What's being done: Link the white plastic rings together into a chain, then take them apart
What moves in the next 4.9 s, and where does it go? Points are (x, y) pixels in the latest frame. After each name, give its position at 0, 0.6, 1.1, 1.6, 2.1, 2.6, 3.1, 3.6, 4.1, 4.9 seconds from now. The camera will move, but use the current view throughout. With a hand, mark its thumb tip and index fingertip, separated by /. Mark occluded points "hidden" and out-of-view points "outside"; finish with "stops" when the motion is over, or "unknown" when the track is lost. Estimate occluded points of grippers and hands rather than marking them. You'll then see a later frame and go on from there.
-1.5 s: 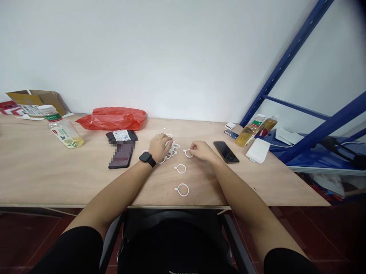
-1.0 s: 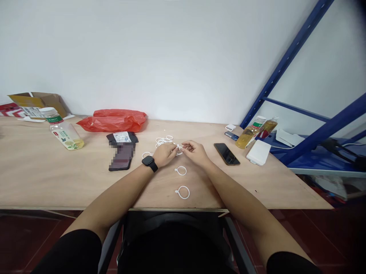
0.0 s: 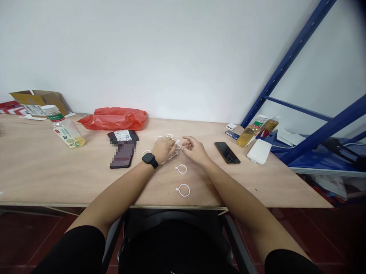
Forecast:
white plastic ring: (182, 169) (182, 159) (183, 152) (182, 155) (176, 145) hidden hidden hidden hidden hidden
white plastic ring: (184, 190) (184, 190) (184, 190) (184, 190) (184, 190) (181, 178) (180, 152) stops
left hand: (176, 144)/(174, 147) (173, 145)/(172, 139) (182, 151)/(180, 151) (182, 152)/(180, 153) (176, 143)/(173, 144) (171, 142)/(169, 142) (180, 151)/(180, 152) (180, 152)/(179, 153) stops
right hand: (183, 149)/(181, 142) (181, 160)/(179, 160) (181, 148)/(181, 148) (184, 151)/(182, 150) (184, 148)/(184, 144) (178, 176)/(177, 176) (182, 149)/(182, 148) stops

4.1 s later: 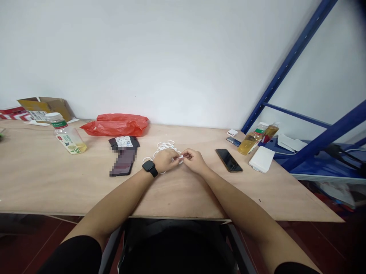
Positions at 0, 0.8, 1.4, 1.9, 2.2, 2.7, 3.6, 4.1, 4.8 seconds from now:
left hand: (181, 159)/(178, 160) (180, 157)/(177, 159) (180, 159)/(178, 161) (178, 157)/(175, 159) (176, 153)/(174, 154) (173, 152)/(170, 148) (177, 161)/(174, 147) stops
right hand: (183, 158)/(181, 156) (182, 156)/(179, 154) (183, 159)/(182, 158) (182, 157)/(178, 153) (182, 155)/(179, 151) (182, 156)/(178, 152) (179, 159)/(175, 151) stops

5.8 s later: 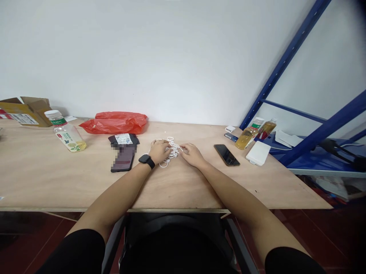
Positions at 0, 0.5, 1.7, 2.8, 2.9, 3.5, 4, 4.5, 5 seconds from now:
white plastic ring: hidden hidden (177, 154) (204, 154) stops
white plastic ring: hidden hidden hidden (176, 152) (176, 152) (177, 151) (200, 152) hidden hidden
left hand: (172, 149)/(172, 148) (173, 147)/(172, 147) (180, 150)/(180, 152) (178, 154)/(177, 154) (179, 154)/(178, 154) (182, 155)/(180, 144) (176, 154)/(174, 149) (177, 155)/(175, 149) (176, 147)/(176, 149)
right hand: (180, 151)/(178, 147) (185, 141)/(182, 138) (179, 148)/(180, 149) (178, 154)/(175, 152) (179, 152)/(176, 152) (181, 149)/(176, 149) (202, 145)/(200, 147) (183, 153)/(181, 153) (180, 152)/(177, 151)

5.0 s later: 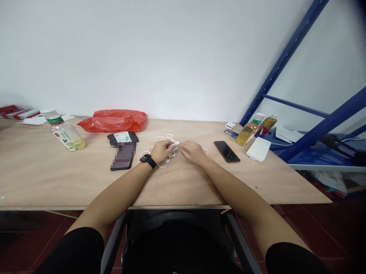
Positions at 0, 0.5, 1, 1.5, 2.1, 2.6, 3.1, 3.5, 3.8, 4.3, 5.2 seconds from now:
white plastic ring: (176, 145) (179, 149) (195, 147) hidden hidden hidden hidden hidden hidden hidden hidden
white plastic ring: hidden hidden hidden hidden (178, 144) (178, 150) (185, 142) (195, 147) hidden hidden hidden
left hand: (176, 145)/(175, 147) (179, 150)/(180, 149) (175, 151)/(172, 147) (175, 152)/(176, 152) (176, 147)/(177, 147) (176, 149)/(180, 148) (175, 145)/(176, 141) (176, 156)/(174, 154) (179, 157)/(177, 154) (179, 152)/(179, 152) (181, 153)/(182, 151)
right hand: (180, 149)/(177, 148) (181, 148)/(184, 153) (194, 146)/(199, 150) (181, 150)/(178, 146) (180, 149)/(179, 141) (177, 150)/(175, 148) (188, 140)/(187, 140) (195, 145)/(195, 146) (185, 154)/(178, 154) (182, 150)/(179, 146) (180, 149)/(178, 151)

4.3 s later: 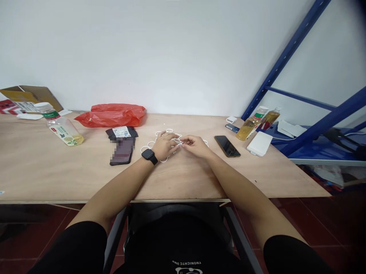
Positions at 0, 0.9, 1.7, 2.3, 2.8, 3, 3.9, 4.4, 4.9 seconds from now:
white plastic ring: (179, 142) (178, 145) (189, 144) hidden hidden hidden hidden hidden hidden
white plastic ring: hidden hidden hidden (178, 145) (177, 145) (177, 147) (178, 144) (178, 142) (191, 145)
left hand: (179, 147)/(179, 146) (181, 148)/(182, 145) (174, 151)/(174, 149) (177, 148)/(178, 147) (180, 152)/(178, 142) (181, 152)/(179, 144) (179, 145)/(177, 146) (179, 142)/(177, 137) (169, 147)/(171, 147)
right hand: (181, 145)/(179, 141) (180, 144)/(178, 145) (186, 145)/(185, 144) (179, 147)/(177, 146) (181, 144)/(177, 142) (180, 144)/(177, 144) (179, 144)/(178, 145) (179, 144)/(173, 141) (194, 143)/(190, 143)

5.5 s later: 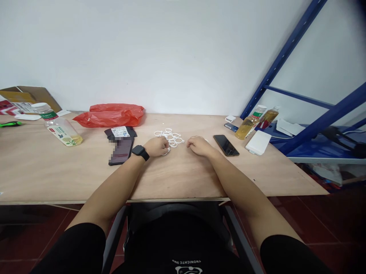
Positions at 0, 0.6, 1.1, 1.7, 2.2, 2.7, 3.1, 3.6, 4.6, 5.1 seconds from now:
white plastic ring: hidden (175, 146) (178, 146) (178, 143) (190, 145) hidden hidden hidden hidden hidden
left hand: (166, 149)/(168, 149) (175, 144)/(177, 145) (177, 143)/(179, 144) (178, 141)/(181, 141) (174, 147)/(174, 146) (176, 145)/(178, 145) (177, 145)/(177, 147) (173, 142)/(175, 137) (167, 137)/(167, 135) (179, 144)/(179, 142)
right hand: (192, 145)/(186, 147) (179, 145)/(176, 144) (180, 142)/(176, 142) (179, 139)/(177, 138) (192, 145)/(189, 145) (183, 141)/(181, 138) (180, 143)/(178, 138) (182, 141)/(181, 138) (185, 140)/(183, 139) (182, 142)/(180, 141)

